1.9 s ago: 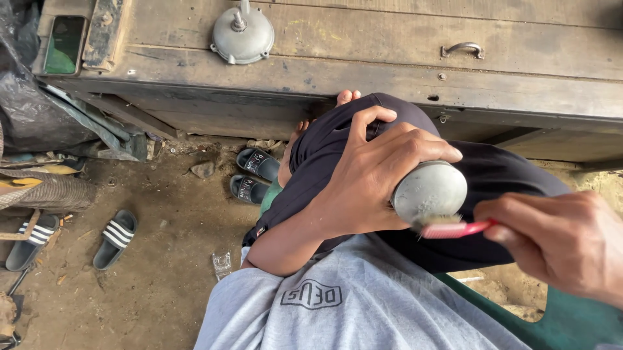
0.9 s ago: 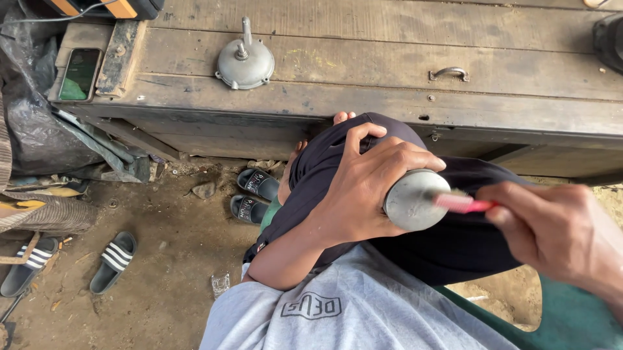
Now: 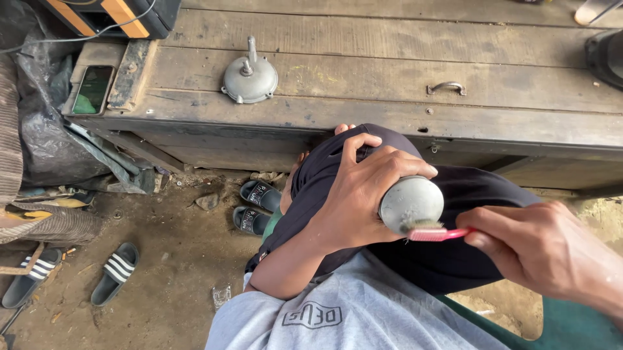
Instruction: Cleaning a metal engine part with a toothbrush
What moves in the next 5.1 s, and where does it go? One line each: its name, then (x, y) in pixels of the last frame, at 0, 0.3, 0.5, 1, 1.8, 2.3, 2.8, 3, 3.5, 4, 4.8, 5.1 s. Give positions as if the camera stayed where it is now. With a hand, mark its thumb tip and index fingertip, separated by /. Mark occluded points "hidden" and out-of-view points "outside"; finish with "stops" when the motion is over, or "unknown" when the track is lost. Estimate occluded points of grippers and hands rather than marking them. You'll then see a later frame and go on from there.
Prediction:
red toothbrush: (441, 234) (448, 230) (455, 224) (467, 196) (458, 220) (460, 217) (473, 192) (470, 194) (467, 213) (470, 205) (464, 211) (456, 228)
right hand: (476, 231)/(465, 221) (482, 228)/(469, 217) (481, 229)/(468, 219) (490, 215)/(474, 206) (487, 223)/(474, 212) (485, 226)/(470, 216) (492, 207)/(482, 201) (494, 209)/(482, 202) (486, 229)/(472, 217) (490, 224)/(476, 216) (486, 228)/(472, 217) (482, 234)/(467, 224)

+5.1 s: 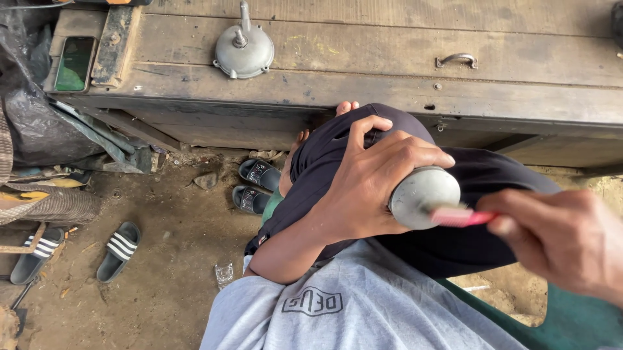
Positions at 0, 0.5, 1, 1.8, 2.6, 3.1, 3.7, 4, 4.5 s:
red toothbrush: (465, 218) (470, 210) (477, 202) (474, 208) (468, 215) (483, 173) (483, 180) (460, 223) (466, 214)
left hand: (446, 211)/(444, 164) (447, 209)/(446, 166) (443, 206)/(446, 164) (444, 208)/(446, 164) (446, 211)/(445, 165) (435, 206)/(445, 160) (435, 204)/(446, 163) (447, 218)/(445, 163) (446, 208)/(443, 165)
right hand: (493, 226)/(477, 214) (495, 219)/(480, 210) (498, 218)/(481, 210) (495, 221)/(478, 216) (495, 221)/(480, 213) (509, 193)/(495, 195) (507, 199)/(492, 199) (490, 228)/(476, 221) (493, 223)/(479, 217)

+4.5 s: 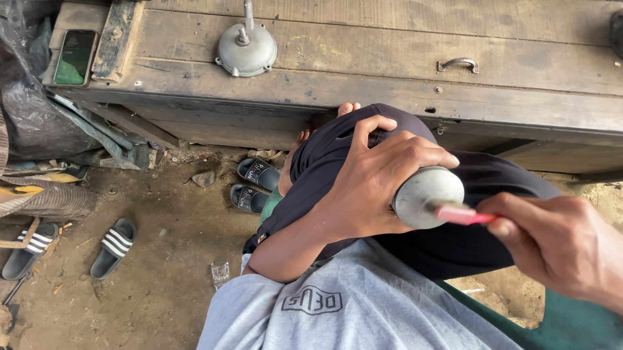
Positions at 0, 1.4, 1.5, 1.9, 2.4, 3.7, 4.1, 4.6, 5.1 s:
red toothbrush: (468, 216) (485, 189) (489, 180) (471, 213) (469, 217) (483, 170) (495, 199) (521, 207) (515, 212)
right hand: (495, 225)/(481, 219) (510, 204)/(492, 205) (513, 197)/(495, 201) (498, 221)/(484, 218) (497, 225)/(484, 218) (510, 191)/(496, 196) (519, 208)/(499, 207) (535, 217)/(503, 204) (539, 224)/(503, 207)

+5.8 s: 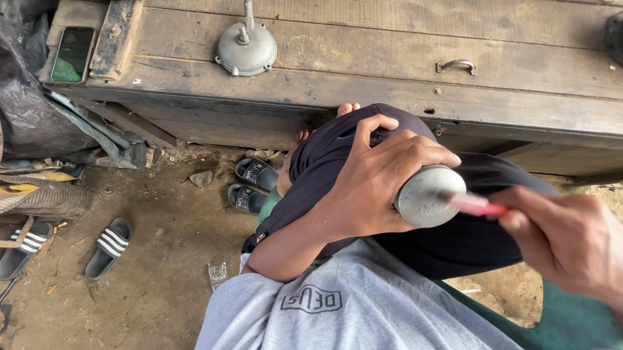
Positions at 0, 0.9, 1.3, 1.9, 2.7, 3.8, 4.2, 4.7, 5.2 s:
red toothbrush: (480, 206) (479, 211) (465, 221) (484, 196) (483, 200) (483, 198) (482, 202) (490, 186) (489, 179)
right hand: (513, 216)/(493, 214) (505, 219)/(488, 212) (497, 224)/(483, 214) (507, 210)/(491, 204) (505, 207)/(489, 202) (505, 208)/(492, 201) (502, 214)/(489, 208) (506, 210)/(492, 208) (508, 201)/(497, 201)

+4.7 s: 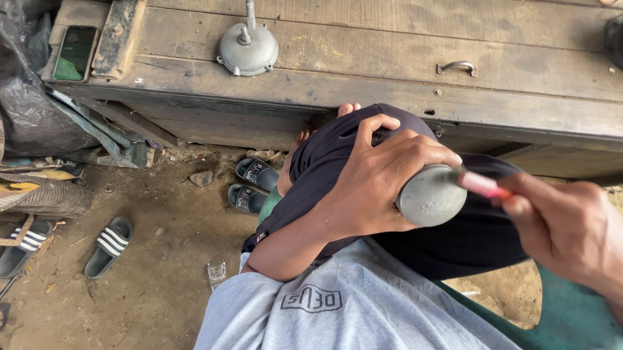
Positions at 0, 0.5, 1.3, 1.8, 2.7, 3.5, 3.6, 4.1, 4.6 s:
red toothbrush: (489, 188) (488, 181) (485, 193) (475, 206) (486, 196) (484, 200) (468, 220) (464, 225) (464, 226)
right hand: (504, 211)/(491, 210) (507, 202)/(495, 203) (506, 206)/(492, 203) (501, 212)/(489, 208) (502, 214)/(490, 209) (501, 218)/(487, 212) (501, 220)/(486, 210) (497, 223)/(483, 215) (494, 225)/(483, 216)

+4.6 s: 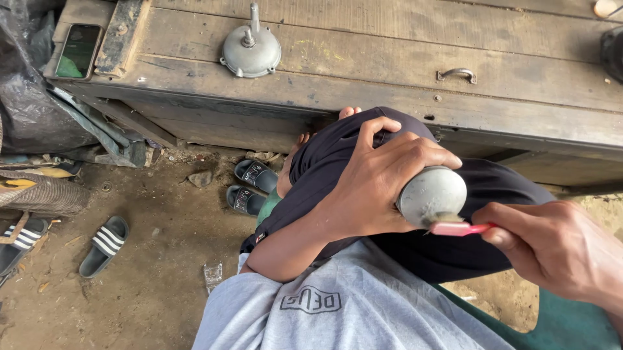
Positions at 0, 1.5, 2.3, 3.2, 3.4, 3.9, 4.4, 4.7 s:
red toothbrush: (464, 228) (491, 186) (489, 187) (468, 224) (491, 184) (488, 194) (489, 195) (488, 179)
left hand: (451, 215)/(452, 165) (442, 207)/(453, 166) (444, 208)/(453, 165) (450, 210)/(453, 166) (441, 208)/(453, 167) (447, 207)/(453, 166) (446, 207)/(452, 164) (438, 209)/(451, 164)
right hand: (494, 227)/(483, 218) (506, 209)/(500, 213) (506, 210)/(498, 211) (494, 225)/(482, 222) (507, 209)/(502, 216) (503, 215)/(498, 217) (501, 215)/(497, 220) (510, 201)/(495, 210)

